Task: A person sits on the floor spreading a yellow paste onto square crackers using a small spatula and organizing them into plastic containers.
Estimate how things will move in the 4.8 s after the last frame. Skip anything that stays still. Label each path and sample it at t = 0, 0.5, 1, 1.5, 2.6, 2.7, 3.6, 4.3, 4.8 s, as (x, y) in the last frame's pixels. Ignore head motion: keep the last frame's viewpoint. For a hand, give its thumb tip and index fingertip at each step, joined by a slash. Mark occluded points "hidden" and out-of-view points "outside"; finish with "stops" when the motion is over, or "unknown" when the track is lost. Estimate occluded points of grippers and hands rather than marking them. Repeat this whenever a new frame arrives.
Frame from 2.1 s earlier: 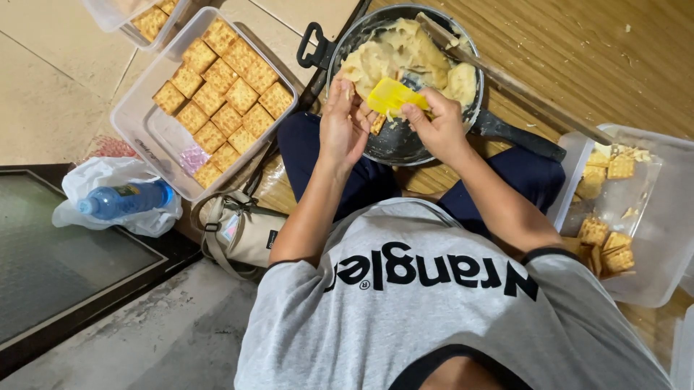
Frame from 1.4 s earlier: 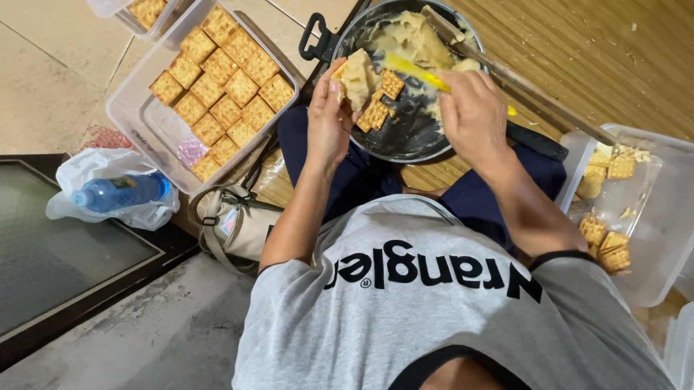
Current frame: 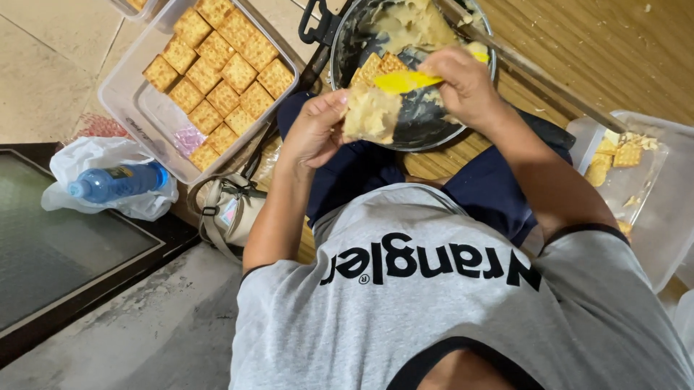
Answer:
small yellow spatula: (421, 79) (409, 109) (413, 112) stops
square cracker: (370, 115) (335, 85) (334, 73) (341, 73) (379, 74) (380, 76) (384, 84) stops
square cracker: (393, 65) (393, 65) (385, 67) (401, 54) (383, 83) (385, 87) (392, 91) (395, 85) (390, 84)
left hand: (346, 101)/(360, 98) (310, 82)/(314, 84) (300, 68)/(315, 66) (300, 64)/(323, 68) (384, 103)/(374, 67) (385, 106)/(373, 68) (397, 107)/(383, 86) (391, 107)/(386, 84) (388, 96)/(386, 83)
right hand: (445, 77)/(421, 70) (414, 102)/(412, 100) (396, 63)/(399, 64) (418, 61)/(419, 57) (394, 114)/(393, 77) (400, 113)/(399, 75) (395, 116)/(409, 82) (407, 106)/(413, 89) (400, 111)/(405, 90)

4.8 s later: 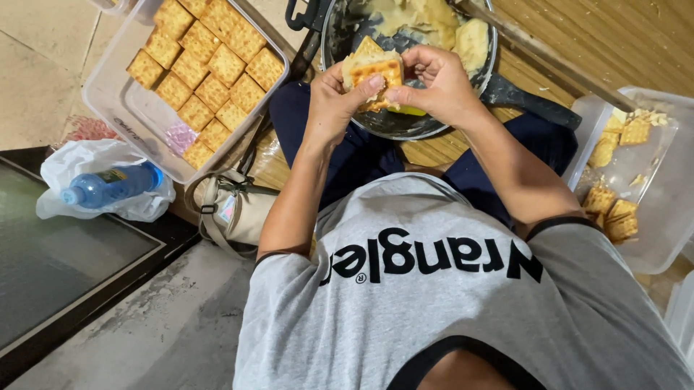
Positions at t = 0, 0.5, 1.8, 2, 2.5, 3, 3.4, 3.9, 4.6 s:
small yellow spatula: (412, 109) (412, 109) (427, 87) (423, 86) (428, 88) (442, 79) (449, 73) (436, 82) (439, 90)
square cracker: (372, 68) (359, 62) (383, 71) (384, 75) (390, 80) (394, 86) (399, 80) (392, 84) (398, 86)
square cracker: (375, 77) (368, 69) (387, 75) (386, 82) (392, 87) (399, 92) (403, 87) (396, 90) (401, 93)
left hand: (376, 84)/(375, 70) (367, 72)/(364, 62) (380, 91)/(381, 55) (385, 93)/(387, 58) (392, 94)/(391, 63) (392, 104)/(392, 72) (410, 94)/(400, 72) (399, 99)/(393, 74) (406, 98)/(403, 71)
right hand: (390, 99)/(396, 76) (397, 78)/(394, 55) (434, 98)/(445, 96) (430, 97)/(444, 94) (436, 101)/(452, 97) (449, 90)/(464, 89) (456, 87)/(466, 87) (443, 93)/(455, 93) (447, 102)/(458, 100)

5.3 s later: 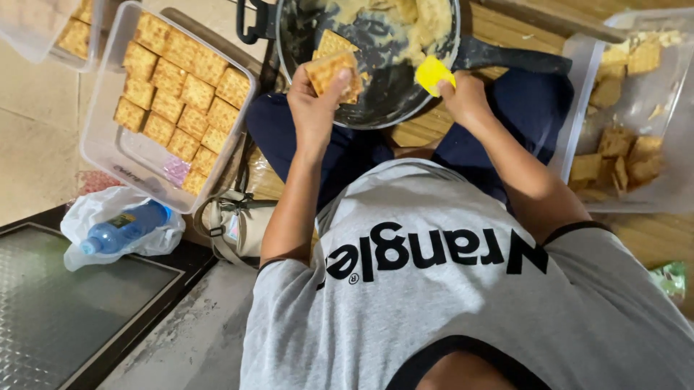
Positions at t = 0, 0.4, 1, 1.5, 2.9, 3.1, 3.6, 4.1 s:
small yellow spatula: (439, 78) (470, 89) (418, 67) (457, 86) (457, 79) (474, 84) (404, 88) (448, 76)
square cracker: (331, 70) (356, 77) (368, 86) (333, 70) (364, 75) (371, 84) (367, 95) (365, 70)
square cracker: (334, 77) (361, 84) (374, 93) (337, 75) (366, 83) (374, 91) (370, 100) (369, 77)
left hand: (342, 76)/(331, 67) (371, 89)/(352, 69) (375, 100)/(366, 78) (343, 75)/(331, 64) (378, 88)/(369, 72) (391, 98)/(371, 75) (383, 103)/(375, 77) (379, 79)/(362, 64)
right hand: (444, 86)/(453, 89) (477, 93)/(489, 92) (428, 80)/(441, 76) (462, 93)/(471, 98) (462, 87)/(468, 92) (478, 89)/(490, 90) (410, 97)/(426, 94) (453, 84)/(462, 90)

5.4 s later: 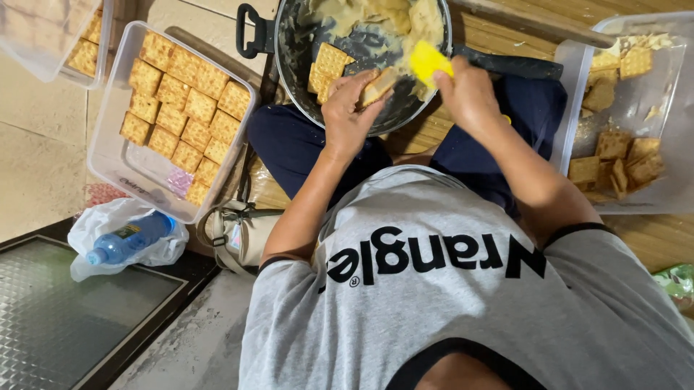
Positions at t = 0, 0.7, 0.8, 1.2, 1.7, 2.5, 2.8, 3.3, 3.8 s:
small yellow spatula: (435, 67) (432, 74) (406, 85) (431, 68) (464, 94) (434, 69) (452, 77) (420, 78) (412, 77)
square cracker: (376, 85) (365, 81) (362, 89) (366, 81) (358, 79) (379, 87) (352, 76) (363, 84) (367, 93)
square cracker: (381, 90) (369, 87) (367, 94) (370, 87) (364, 88) (384, 93) (355, 83) (368, 89) (372, 99)
left hand: (387, 98)/(375, 73) (375, 93)/(364, 74) (375, 98)/(365, 75) (378, 96)/(362, 69) (373, 94)/(352, 67) (388, 102)/(374, 85) (364, 92)/(344, 69) (380, 95)/(365, 85) (382, 101)/(372, 86)
right hand: (442, 77)/(455, 77) (441, 84)/(450, 87) (412, 92)/(422, 90) (436, 77)/(440, 72) (469, 99)/(481, 100) (441, 77)/(452, 79) (456, 86)/(463, 93) (428, 88)/(438, 79) (421, 86)/(435, 79)

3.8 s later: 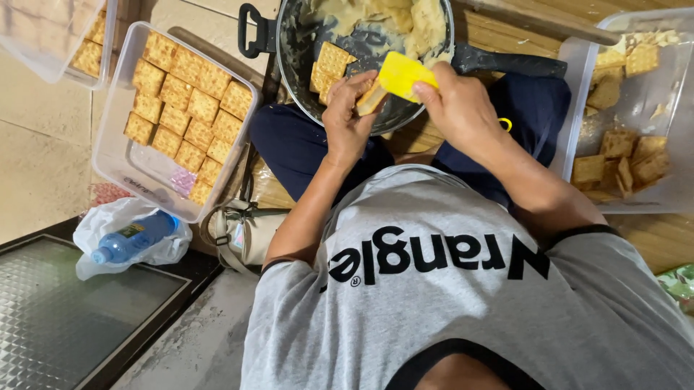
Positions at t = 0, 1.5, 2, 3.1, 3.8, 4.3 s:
small yellow spatula: (413, 80) (435, 71) (436, 78) (393, 98) (453, 34) (452, 29)
square cracker: (369, 96) (366, 92) (236, 128) (200, 176) hidden hidden
square cracker: (373, 102) (369, 98) (236, 130) (199, 175) (182, 179) (182, 179)
square cracker: hidden hidden (329, 99) (329, 99) (337, 82) (335, 73)
left hand: (383, 103)/(373, 89) (376, 108)/(363, 88) (231, 130)/(234, 128) (201, 175)/(196, 183) (352, 74)/(350, 71) (346, 74)/(345, 69)
right hand: (422, 89)/(437, 82) (442, 78)/(452, 84) (439, 82)/(443, 92) (397, 101)/(412, 109) (467, 48)/(466, 45) (455, 30)/(458, 28)

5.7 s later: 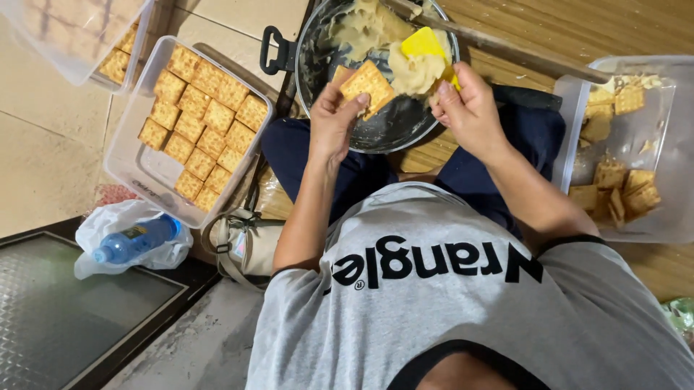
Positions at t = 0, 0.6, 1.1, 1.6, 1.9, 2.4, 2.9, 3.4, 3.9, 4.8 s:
small yellow spatula: (434, 58) (410, 99) (435, 65) (449, 44) (442, 49) (386, 112) (384, 72) (394, 101) (390, 77) (446, 100)
square cracker: (367, 90) (374, 113) (324, 97) (294, 106) (298, 107) (299, 107) (337, 103) (339, 110) (324, 76) (361, 75)
left hand: (363, 102)/(355, 76) (353, 103)/(370, 99) (305, 94)/(322, 78) (275, 108)/(286, 110) (279, 109)/(290, 105) (279, 110)/(294, 98) (318, 111)/(328, 98) (321, 112)/(335, 98) (307, 86)/(314, 62) (356, 88)/(359, 63)
right hand: (439, 88)/(435, 82) (418, 102)/(412, 88) (453, 72)/(444, 63) (420, 67)/(426, 72) (421, 76)/(426, 78) (388, 110)/(400, 116) (387, 88)/(388, 88) (398, 103)/(395, 98) (396, 101)/(400, 91) (523, 97)/(525, 90)

